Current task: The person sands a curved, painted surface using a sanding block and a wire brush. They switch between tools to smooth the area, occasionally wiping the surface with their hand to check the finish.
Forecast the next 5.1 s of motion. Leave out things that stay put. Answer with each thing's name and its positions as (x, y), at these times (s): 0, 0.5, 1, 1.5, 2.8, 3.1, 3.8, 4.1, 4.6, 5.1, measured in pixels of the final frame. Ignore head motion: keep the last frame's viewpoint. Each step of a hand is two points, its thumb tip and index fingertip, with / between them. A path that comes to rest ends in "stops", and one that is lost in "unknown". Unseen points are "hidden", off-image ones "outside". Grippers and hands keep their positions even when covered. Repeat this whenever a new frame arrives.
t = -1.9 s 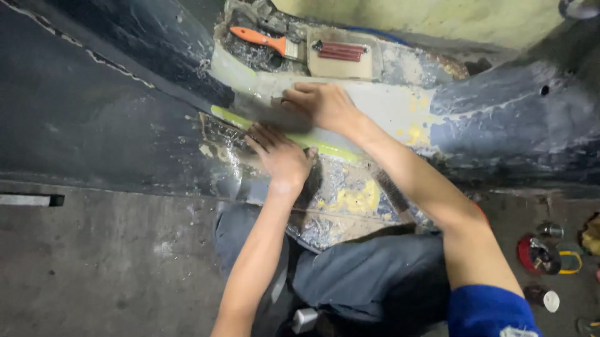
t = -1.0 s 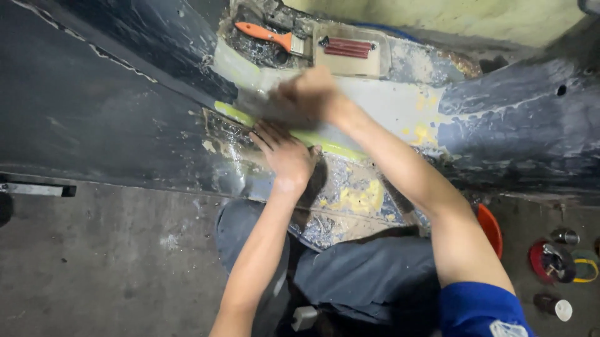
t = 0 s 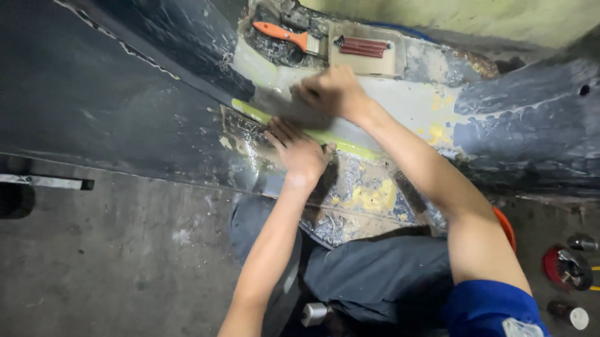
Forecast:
dark red sanding block: (302, 92) hidden hidden hidden (530, 151) (510, 151) (465, 164) (475, 172) (480, 174) (479, 175)
left hand: (333, 144)/(285, 123) (332, 147)/(286, 125) (332, 144)/(284, 124) (332, 146)/(283, 124) (354, 169)/(338, 144) (387, 190)/(388, 175) (386, 155)/(387, 145) (384, 147)/(389, 136) (386, 146)/(385, 127) (376, 151)/(375, 126)
right hand: (305, 86)/(317, 97) (334, 74)/(346, 83) (351, 81)/(360, 90) (376, 94)/(383, 105) (507, 186)/(521, 150) (486, 194)/(497, 149) (460, 200)/(462, 163) (463, 206)/(480, 173) (465, 205)/(488, 176) (460, 202)/(487, 178)

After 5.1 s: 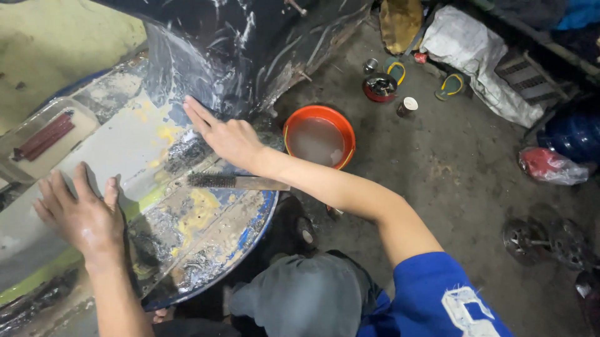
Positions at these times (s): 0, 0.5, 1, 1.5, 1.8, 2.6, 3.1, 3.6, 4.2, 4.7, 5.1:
dark red sanding block: (188, 102) (179, 108) (214, 95) (201, 108) (194, 114) (204, 110) (212, 111) (209, 121) (211, 112) (194, 128) (191, 131)
left hand: (115, 179)/(79, 168) (109, 171)/(79, 159) (107, 170)/(76, 159) (117, 165)/(88, 156) (111, 169)/(80, 158) (122, 169)/(91, 158) (114, 168)/(76, 156) (87, 171)/(59, 170) (86, 178)/(59, 174) (80, 180)/(55, 173) (78, 182)/(48, 171)
right hand: (215, 130)/(192, 98) (204, 135)/(184, 108) (214, 102)/(216, 94) (198, 108)/(198, 103) (191, 114)/(191, 112) (199, 110)/(196, 100) (205, 108)/(202, 96) (212, 124)/(200, 113) (214, 115)/(209, 109) (201, 132)/(195, 126) (197, 136)/(194, 132)

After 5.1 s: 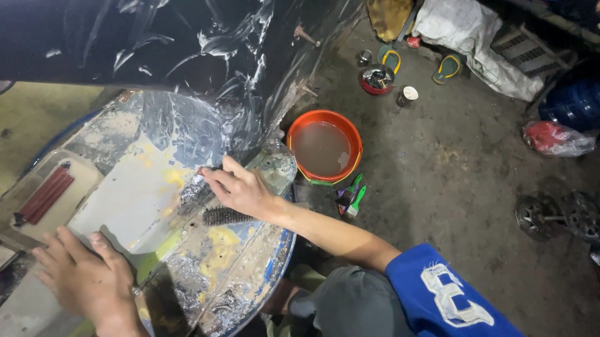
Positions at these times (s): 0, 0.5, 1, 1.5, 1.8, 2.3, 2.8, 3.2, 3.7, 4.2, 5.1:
dark red sanding block: (203, 172) (200, 176) (188, 176) (138, 149) (131, 153) (113, 165) (94, 172) (71, 162) (62, 189) (68, 190) (61, 190)
left hand: (92, 240)/(59, 232) (102, 238)/(64, 232) (120, 229)/(76, 229) (129, 213)/(101, 195) (133, 212)/(98, 200) (130, 211)/(88, 201) (122, 209)/(69, 212) (123, 212)/(65, 220) (122, 214)/(63, 220) (119, 213)/(62, 220) (116, 214)/(59, 222)
right hand: (210, 176)/(207, 173) (206, 180)/(202, 176) (193, 180)/(190, 176) (151, 158)/(145, 152) (133, 153)/(141, 152) (110, 171)/(113, 163) (84, 166)/(91, 173) (76, 169)/(66, 167) (76, 184)/(54, 187) (71, 176)/(60, 181) (82, 172)/(66, 183)

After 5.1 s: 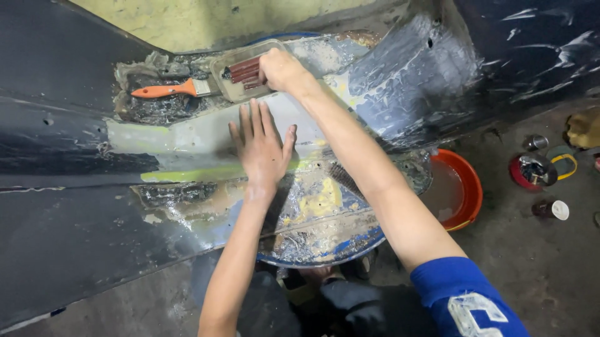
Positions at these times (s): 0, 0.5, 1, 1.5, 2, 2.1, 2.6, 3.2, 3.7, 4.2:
dark red sanding block: (255, 83) (255, 76) (379, 79) (412, 136) (396, 125) (421, 119) (424, 138) (392, 136) (398, 142) (390, 134)
left hand: (293, 127)/(261, 104) (294, 129)/(264, 105) (293, 129)/(273, 105) (295, 135)/(279, 109) (297, 135)/(285, 109) (302, 139)/(292, 111) (333, 163)/(335, 133) (324, 148)/(316, 117) (327, 152)/(315, 119) (328, 156)/(317, 122)
right hand: (275, 81)/(261, 81) (272, 80)/(264, 74) (387, 91)/(389, 85) (412, 145)/(412, 140) (394, 131)/(391, 124) (419, 122)/(418, 112) (421, 135)/(423, 125) (385, 138)/(389, 134) (390, 139)/(393, 139) (384, 132)/(388, 131)

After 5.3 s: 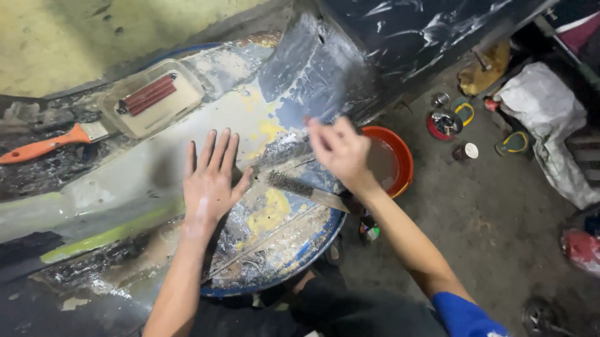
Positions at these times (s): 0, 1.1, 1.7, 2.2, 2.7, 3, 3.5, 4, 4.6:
dark red sanding block: (314, 129) (364, 99) (328, 121) (344, 80) (333, 65) (350, 91) (351, 95) (351, 88) (349, 78)
right hand: (310, 125)/(315, 133) (364, 103)/(366, 98) (332, 121)/(334, 121) (349, 74)/(355, 88) (340, 62)/(342, 70) (359, 92)/(350, 91) (357, 95)/(342, 92) (355, 88)/(348, 102) (349, 79)/(357, 99)

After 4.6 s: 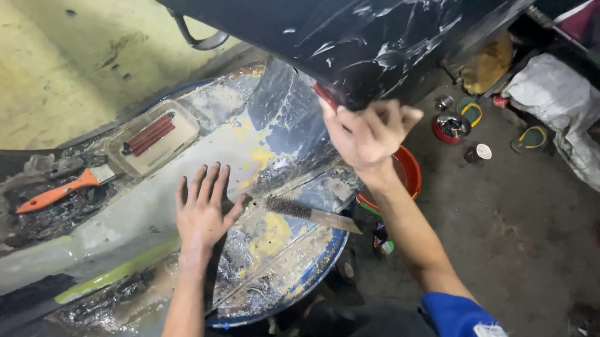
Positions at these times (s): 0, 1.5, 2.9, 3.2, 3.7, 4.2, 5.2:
dark red sanding block: (326, 96) (306, 162) (239, 201) (235, 197) (218, 202) (219, 193) (224, 199)
wire brush with wooden handle: (312, 215) (312, 215) (315, 210) (313, 180) (284, 196) (256, 210) (247, 197)
left hand: (243, 192)/(228, 165) (249, 191)/(232, 164) (238, 198)/(231, 179) (232, 198)/(212, 176) (218, 201)/(194, 182) (212, 191)/(189, 177) (226, 199)/(185, 171)
right hand: (325, 98)/(337, 116) (303, 159)/(300, 188) (299, 219)/(286, 192) (327, 180)/(357, 137) (323, 206)/(357, 200) (303, 210)/(277, 197) (284, 211)/(270, 193)

